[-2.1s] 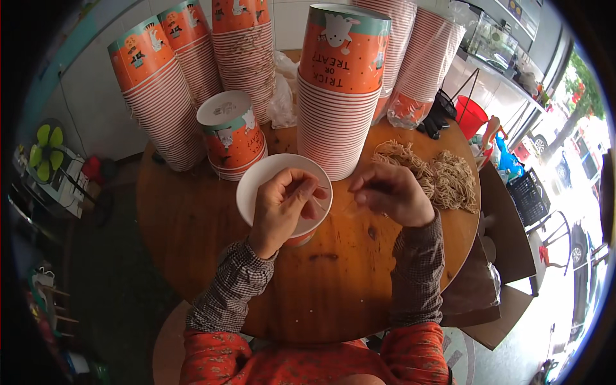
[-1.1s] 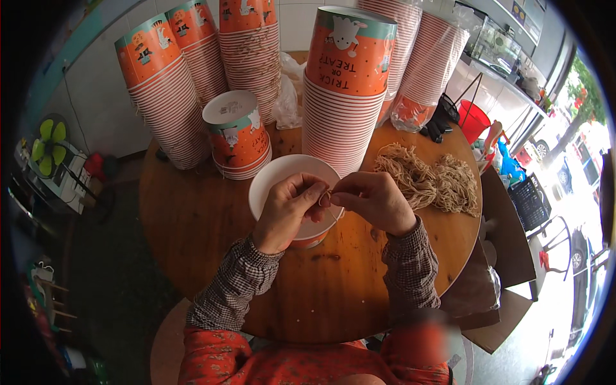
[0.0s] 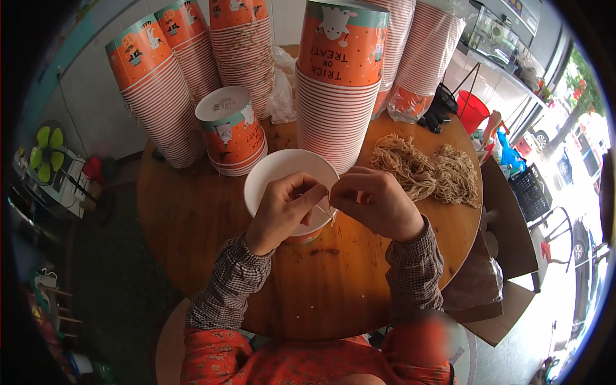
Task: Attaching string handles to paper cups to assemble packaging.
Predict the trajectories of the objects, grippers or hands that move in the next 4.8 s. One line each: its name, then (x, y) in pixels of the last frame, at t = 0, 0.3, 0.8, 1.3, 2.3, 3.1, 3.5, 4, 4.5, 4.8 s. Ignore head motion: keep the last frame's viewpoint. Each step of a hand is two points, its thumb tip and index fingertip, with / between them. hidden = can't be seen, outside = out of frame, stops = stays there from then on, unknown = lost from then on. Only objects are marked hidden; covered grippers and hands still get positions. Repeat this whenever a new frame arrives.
orange Halloween paper cup: (291, 193) (291, 194) (294, 193) (293, 194) (287, 192) (286, 192) (280, 194) stops
piece of tan twine: (329, 211) (337, 210) (337, 208) (334, 217) (322, 204) (324, 204) (327, 207) (324, 207) (329, 203) (330, 194)
left hand: (321, 188)/(324, 193) (327, 197)/(330, 194) (322, 195)/(321, 190) (324, 196)/(330, 197) (312, 181)/(313, 179) (312, 184)/(315, 185) (304, 178)/(313, 180) (309, 179)/(317, 183) (314, 183)/(319, 184) (320, 191)/(322, 193)
right hand: (339, 201)/(335, 195) (333, 191)/(333, 185) (338, 185)/(340, 182) (326, 192)/(328, 189) (326, 192)/(326, 188) (330, 187)/(330, 181) (325, 187)/(324, 180) (326, 182)/(325, 175) (334, 176)/(332, 172) (339, 168)/(338, 165)

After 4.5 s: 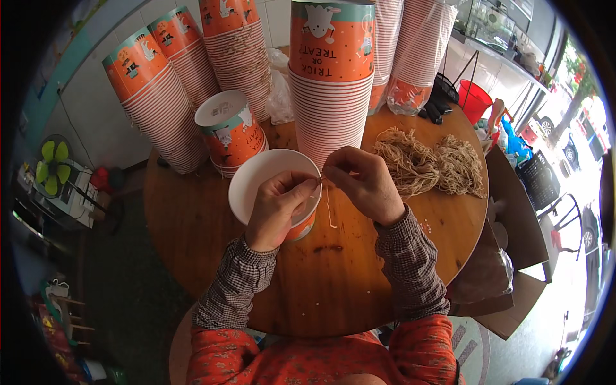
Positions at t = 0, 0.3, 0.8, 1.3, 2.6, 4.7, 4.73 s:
orange Halloween paper cup: (274, 193) (274, 193) (272, 193) (275, 194) (299, 187) (282, 223) (282, 223)
piece of tan twine: (327, 199) (328, 191) (330, 192) (335, 218) (381, 196) (334, 237) (334, 236)
left hand: (311, 180)/(316, 181) (318, 188)/(320, 189) (323, 188)/(324, 182) (321, 196)/(322, 192) (340, 229)/(334, 219) (356, 284)/(362, 289) (356, 285)/(361, 290)
right hand: (330, 172)/(328, 168) (335, 164)/(334, 161) (333, 168)/(331, 165) (326, 182)/(327, 176) (404, 144)/(393, 138) (385, 231)/(376, 228) (384, 235)/(377, 229)

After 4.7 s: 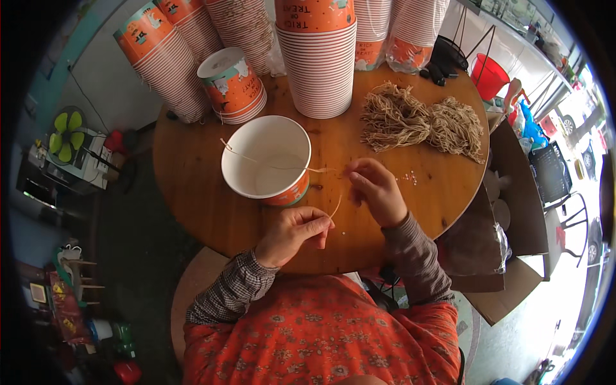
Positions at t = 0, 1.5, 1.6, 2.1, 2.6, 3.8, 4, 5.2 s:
orange Halloween paper cup: (269, 162) (269, 162) (269, 162) (269, 162) (269, 162) (281, 208) (278, 207) (249, 171)
piece of tan twine: (306, 168) (295, 168) (295, 168) (294, 167) (294, 167) (317, 147) (289, 148) (306, 158)
left hand: (323, 218)/(330, 225) (294, 207)/(295, 223) (298, 206)/(294, 221) (290, 209)/(286, 210) (292, 210)/(291, 204) (251, 163)/(257, 158) (253, 167)/(258, 165) (261, 189)/(264, 176)
right hand: (356, 173)/(350, 167) (305, 219)/(307, 212) (305, 218)/(306, 211) (305, 216)/(308, 209) (310, 211)/(315, 211) (325, 153)/(327, 151) (314, 153)/(316, 151) (324, 168)/(316, 164)

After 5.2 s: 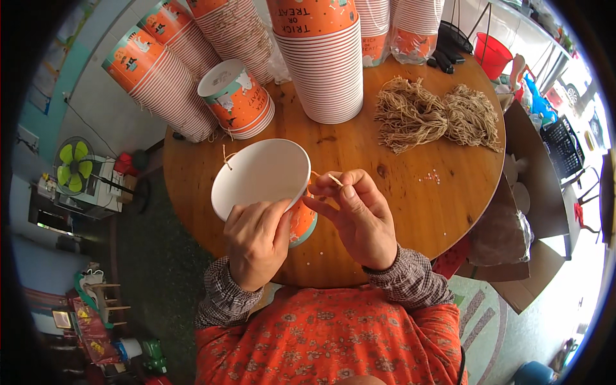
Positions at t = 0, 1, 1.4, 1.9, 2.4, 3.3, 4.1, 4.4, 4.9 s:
orange Halloween paper cup: (268, 190) (274, 183) (281, 184) (285, 182) (284, 178) (282, 184) (286, 178) (295, 175) (294, 175)
piece of tan twine: (329, 178) (326, 171) (330, 172) (312, 195) (323, 201) (335, 156) (295, 176) (300, 173) (304, 163)
left hand: (284, 213)/(287, 200) (293, 210)/(296, 195) (291, 207)/(291, 195) (289, 206)/(284, 201) (309, 210)/(301, 210) (305, 211)/(308, 206) (274, 195)/(282, 197) (275, 193)/(280, 191) (296, 206)/(300, 207)
right hand: (350, 187)/(341, 184) (343, 177)/(335, 178) (343, 180)/(337, 183) (320, 202)/(324, 198) (323, 207)/(327, 202) (352, 186)/(348, 177) (309, 221)/(304, 203) (310, 213)/(304, 203) (308, 201)/(303, 193)

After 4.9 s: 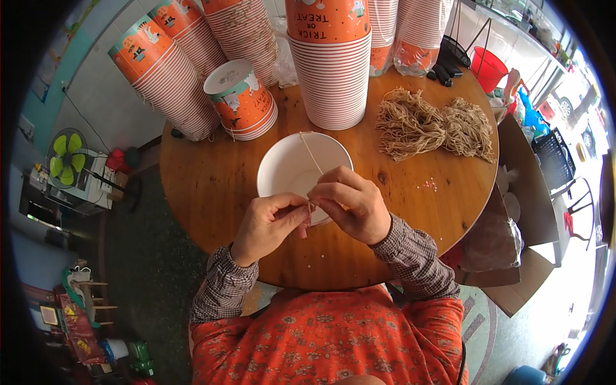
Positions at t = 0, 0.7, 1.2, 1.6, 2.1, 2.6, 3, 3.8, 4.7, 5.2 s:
piece of tan twine: (316, 166) (315, 164) (313, 180) (310, 176) (310, 176) (317, 180) (319, 179) (302, 182) (307, 182) (320, 171)
left hand: (305, 208)/(308, 209) (310, 215)/(313, 213) (299, 214)/(300, 215) (307, 212)/(312, 208) (302, 211)/(307, 209) (298, 203)/(299, 200) (301, 210)/(301, 204) (294, 205)/(302, 209) (307, 224)/(308, 223) (303, 222)/(304, 217)
right hand: (319, 203)/(316, 194) (322, 213)/(321, 204) (337, 201)/(339, 195) (312, 219)/(310, 210) (315, 212)/(311, 200) (317, 217)/(320, 212) (318, 215)/(322, 209) (316, 217)/(315, 205) (321, 202)/(325, 196) (321, 195)/(320, 192)

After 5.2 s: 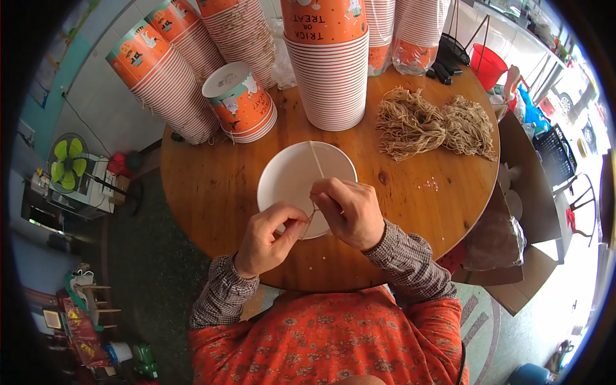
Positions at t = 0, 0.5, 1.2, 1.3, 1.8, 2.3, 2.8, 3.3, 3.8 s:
orange Halloween paper cup: (305, 188) (306, 193) (314, 194) (315, 194) (311, 192) (293, 180) (253, 119) (218, 83) (231, 82)
piece of tan twine: (320, 173) (325, 174) (349, 187) (348, 185) (350, 199) (354, 161) hidden hidden hidden
left hand: (303, 225)/(304, 219) (313, 222)/(309, 216) (301, 242)/(299, 242) (306, 242)/(306, 242) (312, 242)/(313, 241) (289, 225)/(287, 222) (208, 154)/(208, 149) (214, 118)/(217, 117) (219, 79)/(212, 70)
right hand: (321, 197)/(320, 194) (316, 209)/(316, 200) (360, 153)/(364, 139) (362, 149)/(365, 137) (375, 144)/(375, 140) (360, 188)/(350, 175) (364, 154)/(358, 151) (354, 161)/(347, 158) (354, 160)/(349, 157)

